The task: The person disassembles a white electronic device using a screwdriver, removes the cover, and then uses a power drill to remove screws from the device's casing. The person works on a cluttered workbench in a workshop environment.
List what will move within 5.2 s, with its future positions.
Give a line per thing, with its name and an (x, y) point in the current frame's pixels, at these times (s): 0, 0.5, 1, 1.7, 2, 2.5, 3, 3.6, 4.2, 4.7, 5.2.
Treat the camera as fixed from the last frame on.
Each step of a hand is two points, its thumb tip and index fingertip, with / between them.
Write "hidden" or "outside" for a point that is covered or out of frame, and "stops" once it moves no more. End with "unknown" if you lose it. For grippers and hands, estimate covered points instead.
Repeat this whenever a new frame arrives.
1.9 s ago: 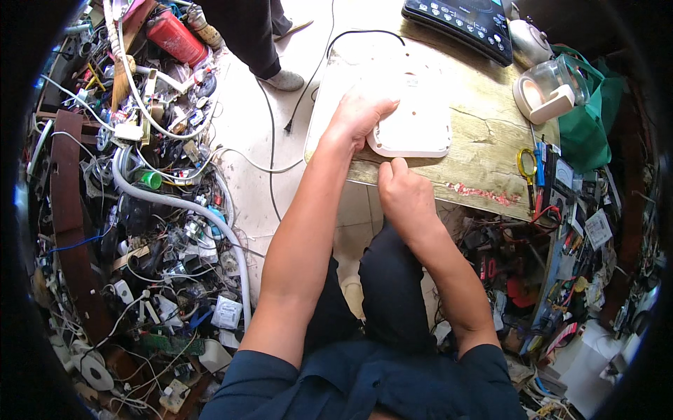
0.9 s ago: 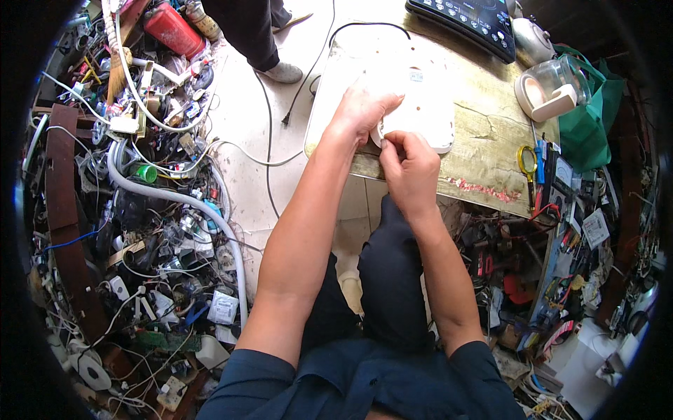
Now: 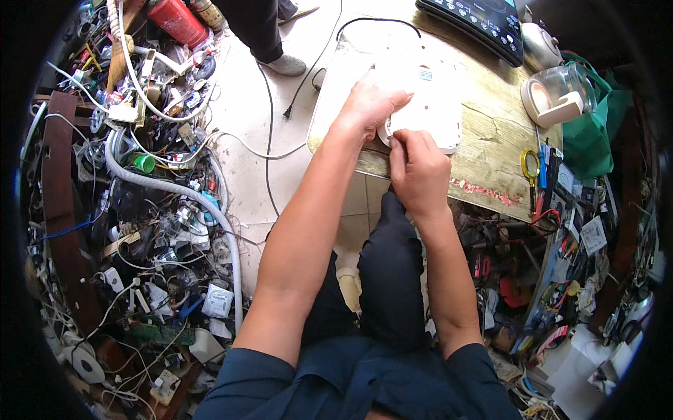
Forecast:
white square appliance base with black cord: (423, 101) (423, 102) (422, 101) (424, 104) (423, 101) (420, 100) (416, 105) (405, 100) (387, 96) (375, 73) (376, 82)
left hand: (411, 91)/(405, 87) (409, 92)/(406, 89) (411, 95)/(406, 83) (413, 100)/(408, 87) (413, 96)/(406, 86) (411, 96)/(405, 84) (408, 95)/(399, 83) (395, 90)/(390, 81) (381, 89)/(383, 79) (365, 68)/(363, 62) (363, 76)/(358, 68)
right hand: (397, 141)/(399, 137) (397, 146)/(397, 140) (401, 145)/(398, 141) (407, 142)/(403, 140) (408, 143)/(404, 138) (396, 141)/(401, 137) (524, 198)/(528, 195) (540, 189)/(542, 190) (531, 193)/(536, 192) (478, 281)/(475, 280) (483, 262)/(485, 265)

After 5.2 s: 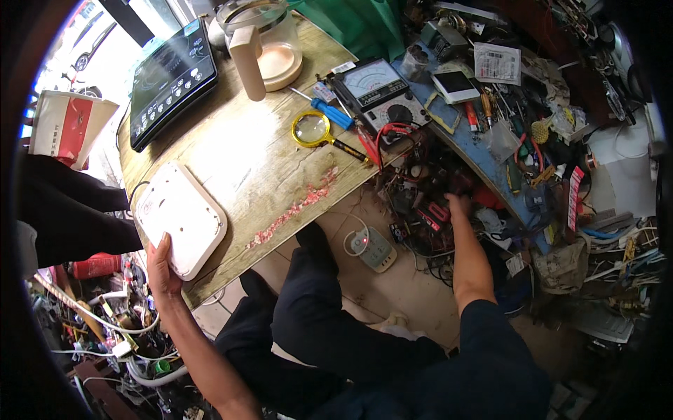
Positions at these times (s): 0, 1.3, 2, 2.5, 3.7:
white square appliance base with black cord: (180, 218) (201, 210) (185, 219) (192, 212) (197, 209)
red and black cordless drill: (437, 210) (382, 325) (266, 254) (257, 252) (186, 248)
left hand: (164, 232)/(166, 222) (184, 216)/(188, 215) (180, 220)/(183, 227) (184, 213)/(185, 215) (188, 212)/(189, 213)
right hand: (447, 197)/(455, 196) (391, 363)/(376, 324) (277, 308)/(257, 260) (267, 305)/(246, 264) (188, 297)/(168, 271)

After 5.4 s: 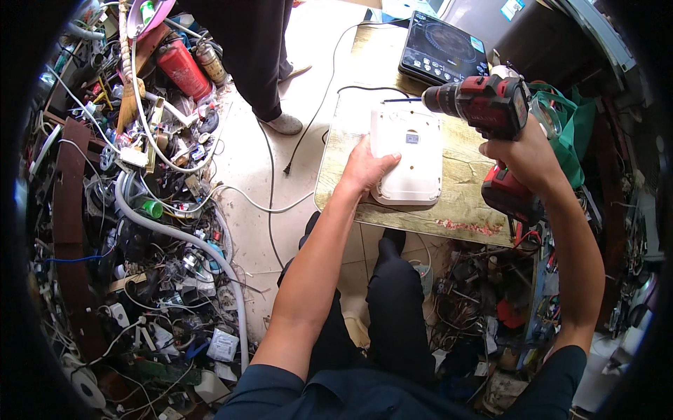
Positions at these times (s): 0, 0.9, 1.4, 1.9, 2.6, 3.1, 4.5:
red and black cordless drill: (486, 107) (475, 89) (477, 81) (488, 83) (517, 120) (513, 119) (511, 105)
left hand: (399, 156)/(391, 141) (400, 157)/(392, 141) (401, 158)/(393, 142) (391, 156)/(382, 140) stops
right hand: (487, 149)/(486, 130) (488, 134)/(484, 115) (490, 127)/(485, 109) (497, 132)/(493, 114) (518, 159)/(517, 144) (519, 159)/(515, 145) (522, 145)/(519, 135)

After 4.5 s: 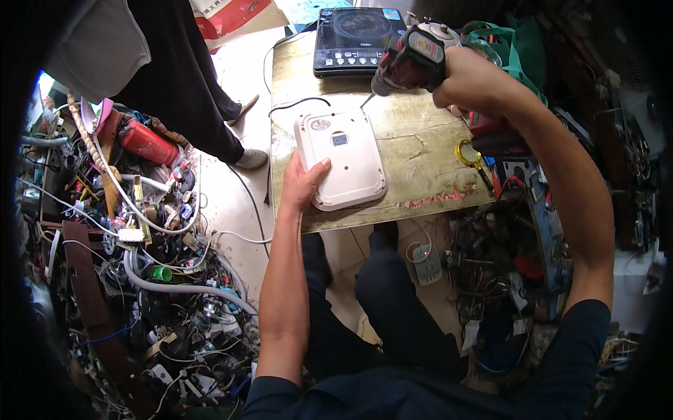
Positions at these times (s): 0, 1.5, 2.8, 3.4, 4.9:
red and black cordless drill: (415, 63) (466, 177) (475, 167) (476, 187) (461, 181)
right hand: (443, 99)/(439, 89) (481, 207)/(480, 197) (487, 200)/(476, 180) (485, 215)/(482, 198) (476, 213)/(474, 197)

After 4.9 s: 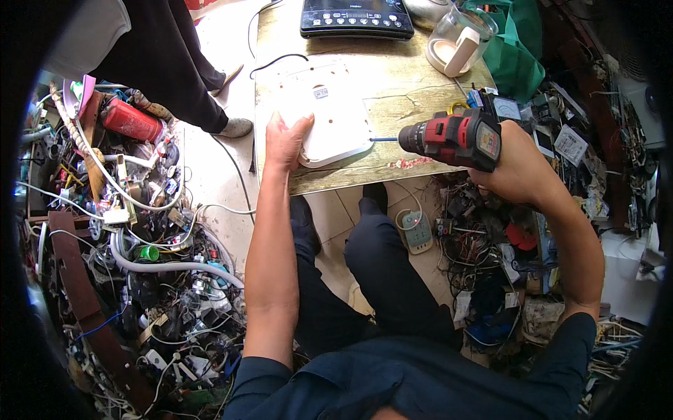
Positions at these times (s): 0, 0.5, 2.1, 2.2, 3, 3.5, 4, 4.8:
red and black cordless drill: (459, 139) (450, 171) (493, 283) (492, 280) (475, 278) (465, 287) (484, 255) (482, 240)
left hand: (311, 115)/(302, 104) (304, 116)/(294, 104) (287, 136)/(303, 122) (288, 143)/(293, 122) (284, 114)/(280, 104) (295, 219)/(294, 199) (336, 297)/(334, 283) (324, 317)/(318, 309)
right hand: (474, 173)/(472, 156) (471, 188)/(467, 164) (481, 293)/(495, 277) (479, 290)/(492, 276) (461, 288)/(475, 272) (454, 290)/(464, 281) (483, 250)/(487, 254) (512, 236)/(513, 239)

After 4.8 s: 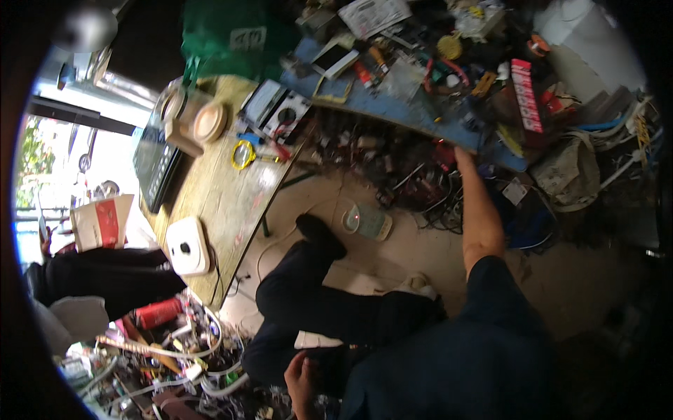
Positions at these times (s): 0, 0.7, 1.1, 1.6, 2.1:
left hand: (307, 357)/(306, 351) (318, 367)/(306, 358) (308, 372)/(302, 368) (302, 382)/(299, 377) (311, 370)/(308, 363)
right hand: (461, 134)/(470, 132) (414, 182)/(417, 175) (240, 278)/(236, 272) (263, 269)/(253, 264) (475, 269)/(475, 267)

